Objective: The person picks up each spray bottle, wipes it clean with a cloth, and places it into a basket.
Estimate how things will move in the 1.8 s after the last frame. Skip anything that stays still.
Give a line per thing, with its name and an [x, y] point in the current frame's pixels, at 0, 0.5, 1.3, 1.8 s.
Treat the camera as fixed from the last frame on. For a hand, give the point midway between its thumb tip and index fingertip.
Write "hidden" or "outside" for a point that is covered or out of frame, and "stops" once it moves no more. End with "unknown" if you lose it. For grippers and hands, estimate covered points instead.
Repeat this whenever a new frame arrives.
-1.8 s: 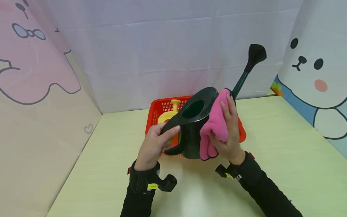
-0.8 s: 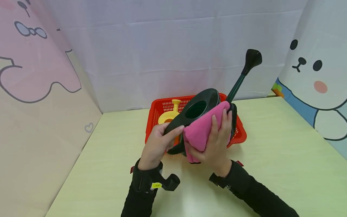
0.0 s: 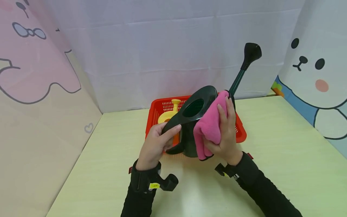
dark green watering can: [196, 120] [196, 122] [198, 113] [194, 121]
pink cloth: [210, 125] [220, 121] [194, 138] [209, 128]
right hand: [210, 119] [219, 113] [184, 144] [206, 127]

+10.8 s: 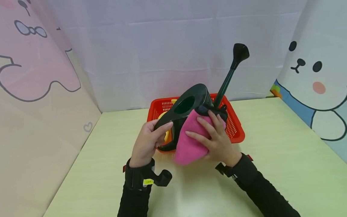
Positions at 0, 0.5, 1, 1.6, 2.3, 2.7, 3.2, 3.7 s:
dark green watering can: [190, 112] [194, 123] [192, 118] [194, 116] [190, 120] [190, 119] [196, 116] [191, 118]
pink cloth: [196, 137] [217, 120] [201, 133] [184, 150] [213, 122] [205, 128] [185, 146] [202, 132]
right hand: [188, 142] [215, 112] [197, 133] [176, 155] [211, 116] [205, 124] [178, 150] [199, 133]

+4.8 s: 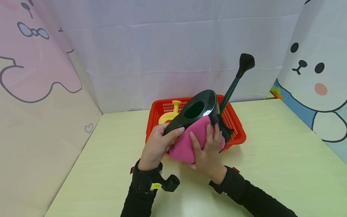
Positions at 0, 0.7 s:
dark green watering can: [198, 116] [195, 124]
pink cloth: [194, 139] [221, 123]
right hand: [186, 143] [222, 114]

